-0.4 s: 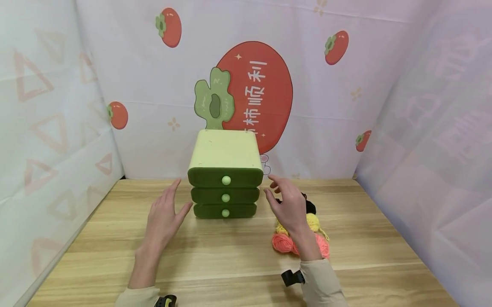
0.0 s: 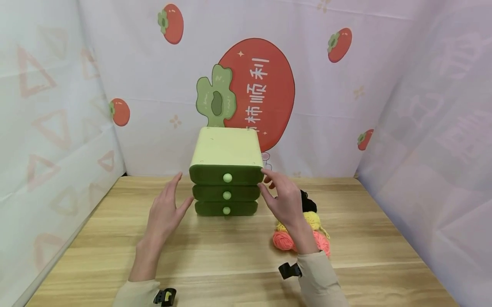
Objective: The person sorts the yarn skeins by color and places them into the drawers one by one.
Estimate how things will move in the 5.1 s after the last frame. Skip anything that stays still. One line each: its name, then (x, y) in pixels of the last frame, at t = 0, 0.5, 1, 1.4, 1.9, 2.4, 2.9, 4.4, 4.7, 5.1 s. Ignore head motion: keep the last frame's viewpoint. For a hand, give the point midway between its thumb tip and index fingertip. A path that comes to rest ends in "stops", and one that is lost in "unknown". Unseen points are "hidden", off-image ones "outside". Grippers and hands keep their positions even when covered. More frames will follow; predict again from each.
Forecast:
top green drawer with round knob: (227, 175) (227, 175) (227, 175) (227, 175) (226, 175) (227, 175) (227, 176) (226, 185) stops
left hand: (185, 186) (191, 179) (194, 176) stops
right hand: (260, 179) (245, 179) (233, 182) (226, 182) (224, 180) (225, 181) (225, 183) (225, 192) stops

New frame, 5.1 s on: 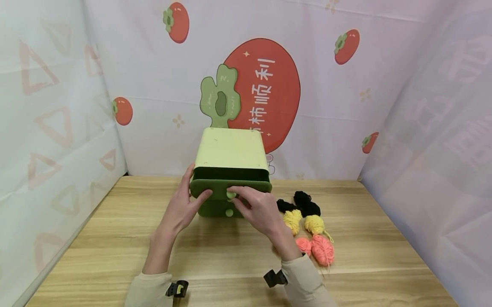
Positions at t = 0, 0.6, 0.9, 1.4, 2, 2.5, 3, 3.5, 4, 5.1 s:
small black yarn skein: (286, 206) (286, 206) (286, 206) (286, 206) (286, 206) (286, 206) (286, 206) (283, 205) (284, 205) (284, 187)
right hand: (229, 197) (230, 197) (243, 192) (269, 182) (276, 183) (280, 190) (284, 197) (286, 206) (285, 207) (286, 188)

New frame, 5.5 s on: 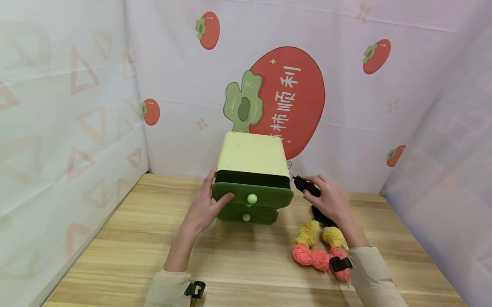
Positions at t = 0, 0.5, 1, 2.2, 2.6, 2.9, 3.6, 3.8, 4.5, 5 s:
small black yarn skein: (307, 186) (306, 177) (294, 168) (234, 175) (233, 176) (232, 178) hidden hidden hidden hidden
right hand: (304, 186) (304, 177) (291, 169) (235, 177) (230, 177) (231, 179) (268, 177) (284, 176) (309, 188) (318, 200)

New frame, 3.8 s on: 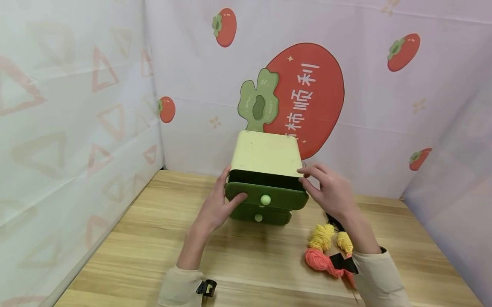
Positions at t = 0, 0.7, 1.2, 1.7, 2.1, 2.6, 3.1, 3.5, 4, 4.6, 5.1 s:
large black yarn skein: (335, 221) (335, 221) (335, 221) (340, 217) (340, 217) (341, 220) (340, 207) (337, 200) (333, 190) (319, 180) (297, 177)
right hand: (299, 178) (325, 191) (333, 203) (335, 212) (341, 217) (343, 218) (343, 203) (341, 197) (340, 187) (326, 178) (306, 174)

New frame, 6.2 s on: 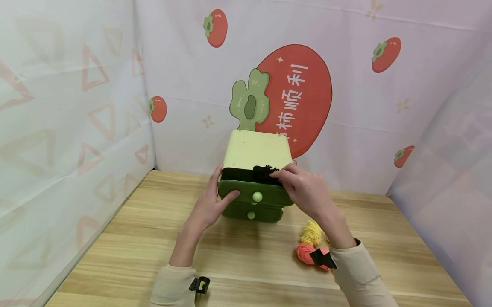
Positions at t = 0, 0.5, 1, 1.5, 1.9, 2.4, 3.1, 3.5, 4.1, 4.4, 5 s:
top green drawer with round knob: (258, 193) (258, 193) (258, 193) (258, 193) (258, 192) (258, 187) (258, 180) stops
right hand: (276, 179) (273, 180) (267, 188) (256, 202) (255, 201) (256, 195) (254, 187) stops

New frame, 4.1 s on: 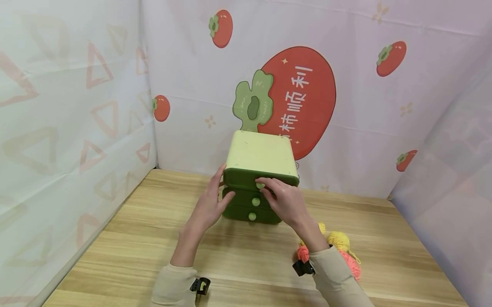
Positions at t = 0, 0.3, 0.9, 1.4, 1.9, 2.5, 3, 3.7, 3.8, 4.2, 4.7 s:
middle green drawer with round knob: (256, 200) (256, 200) (256, 200) (256, 200) (256, 200) (256, 202) (256, 209) (256, 219) stops
right hand: (258, 187) (257, 188) (258, 189) (255, 201) (255, 205) (255, 209) (256, 216) (255, 228) (255, 229) (261, 220) (290, 205)

